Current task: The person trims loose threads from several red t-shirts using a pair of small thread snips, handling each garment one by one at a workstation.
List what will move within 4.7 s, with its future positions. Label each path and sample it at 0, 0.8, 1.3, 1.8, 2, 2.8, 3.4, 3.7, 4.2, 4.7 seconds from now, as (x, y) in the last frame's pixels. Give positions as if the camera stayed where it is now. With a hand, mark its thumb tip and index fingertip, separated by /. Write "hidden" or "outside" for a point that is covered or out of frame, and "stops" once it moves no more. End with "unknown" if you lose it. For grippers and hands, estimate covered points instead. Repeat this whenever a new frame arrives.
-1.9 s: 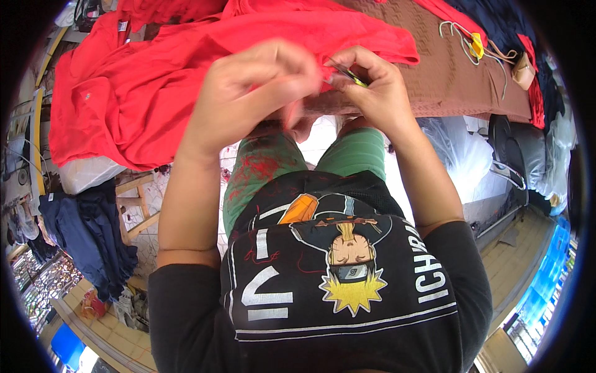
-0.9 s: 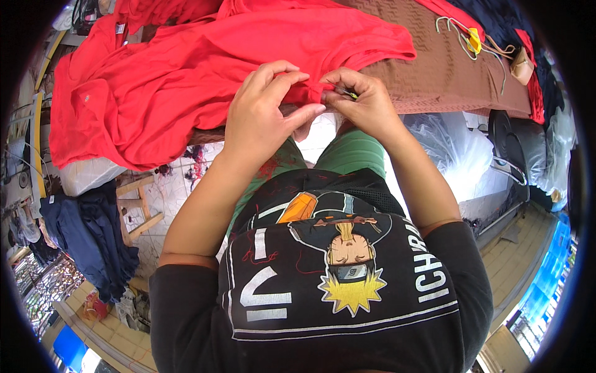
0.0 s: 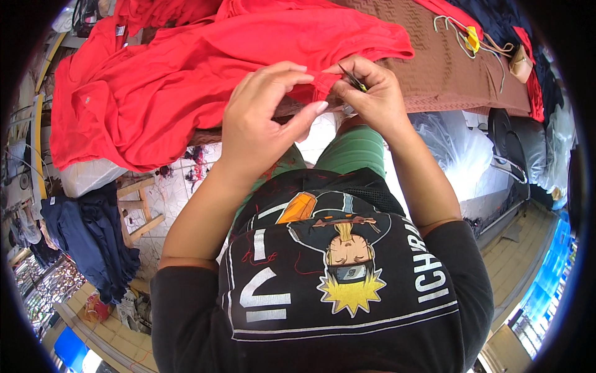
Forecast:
red t-shirt: (223, 67) (221, 69) (221, 69) (223, 66) (226, 68) (222, 66) (219, 66) (218, 67) (259, 84) (244, 49)
yellow and black thread snips: (355, 79) (355, 82) (344, 88) (348, 77) (372, 77) (351, 81) (347, 73) (340, 74) (428, 62) (445, 70)
left hand: (310, 104)/(307, 81) (305, 81)/(298, 76) (308, 82)/(300, 78) (292, 102)/(292, 96) (266, 133)/(255, 119) (310, 89)/(308, 77) (304, 76)/(306, 74) (306, 76)/(307, 73) (249, 100)/(261, 94) (354, 54)/(348, 38)
right hand: (329, 83)/(325, 77) (339, 92)/(342, 75) (333, 96)/(337, 88) (335, 89)/(335, 69) (345, 91)/(340, 67) (320, 84)/(318, 89) (345, 81)/(341, 67) (335, 82)/(327, 74) (421, 79)/(416, 58) (428, 65)/(432, 65)

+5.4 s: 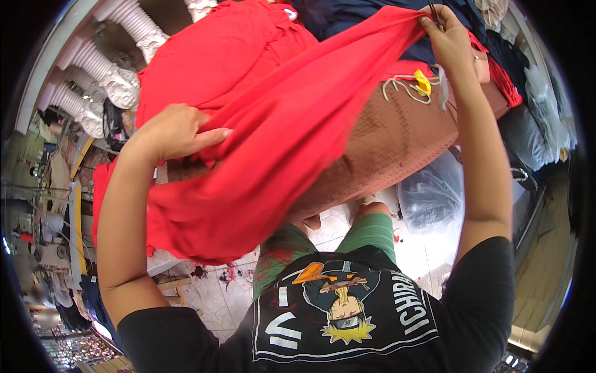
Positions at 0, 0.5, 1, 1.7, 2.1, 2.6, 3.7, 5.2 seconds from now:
red t-shirt: (275, 145) (268, 181) (274, 191) (281, 189) (275, 190) (278, 189) (267, 197) (261, 196)
yellow and black thread snips: (437, 19) (407, 132) (374, 139) (404, 95) (351, 186) (340, 195) (340, 188) (343, 185)
left hand: (219, 129)/(197, 132) (241, 215)/(205, 195) (217, 184)/(209, 173) (274, 188)/(268, 186) (299, 210)/(303, 201) (307, 215)/(307, 192) (317, 182)/(315, 185) (322, 182)/(315, 187)
right hand: (422, 17)/(421, 12) (393, 136)/(388, 132) (357, 145)/(360, 134) (392, 99)/(401, 91) (336, 195)/(335, 190) (324, 201)/(324, 202) (339, 191)/(336, 185) (335, 188)/(335, 182)

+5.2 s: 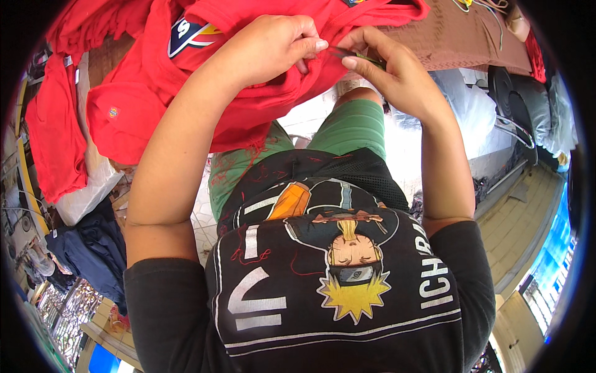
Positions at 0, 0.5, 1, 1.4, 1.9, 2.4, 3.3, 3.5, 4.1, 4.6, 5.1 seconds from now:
red t-shirt: (214, 58) (213, 58) (259, 88) (271, 73) (255, 101) (238, 50) (250, 77) (260, 84) (255, 92) (271, 94) (281, 65)
yellow and black thread snips: (358, 57) (343, 60) (360, 52) (345, 45) (369, 52) (334, 78) (352, 25) (347, 28) (351, 31) (368, 41) (331, 33)
left hand: (324, 44)/(309, 50) (323, 45)/(314, 49) (319, 21)/(308, 22) outside (338, 23)/(328, 43) (290, 86)/(283, 52) (282, 11)/(278, 6) (296, 6)/(283, 1) (307, 12)/(294, 11) (309, 18)/(300, 17) outside/(253, 4)
right hand: (346, 58)/(345, 49) (333, 65)/(335, 54) (339, 56)/(342, 44) (316, 46)/(328, 38) (336, 53)/(352, 42) (307, 87)/(310, 87) (310, 31)/(310, 44) (310, 38)/(316, 50) (342, 46)/(347, 22) (361, 52)/(358, 30) (314, 54)/(316, 23)

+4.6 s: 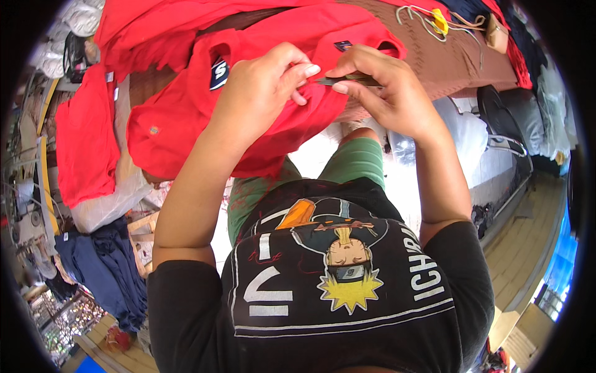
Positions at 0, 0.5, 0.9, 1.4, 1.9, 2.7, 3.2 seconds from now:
red t-shirt: (284, 119) (295, 106) (289, 100) (260, 102) (212, 109) (239, 131) (263, 124)
yellow and black thread snips: (345, 81) (322, 79) (310, 60) (345, 34) (348, 45) (375, 59) (324, 76)
left hand: (306, 70)/(301, 69) (268, 55)/(268, 59) (207, 90)/(228, 112) outside (288, 48)/(283, 38) (243, 63)/(263, 63) (261, 48)/(276, 52)
right hand: (341, 90)/(337, 75) (311, 95)/(311, 73) (302, 66)/(306, 54) (325, 38)/(323, 32) (313, 36)/(312, 27) (330, 55)/(336, 43) (313, 86)/(317, 64)

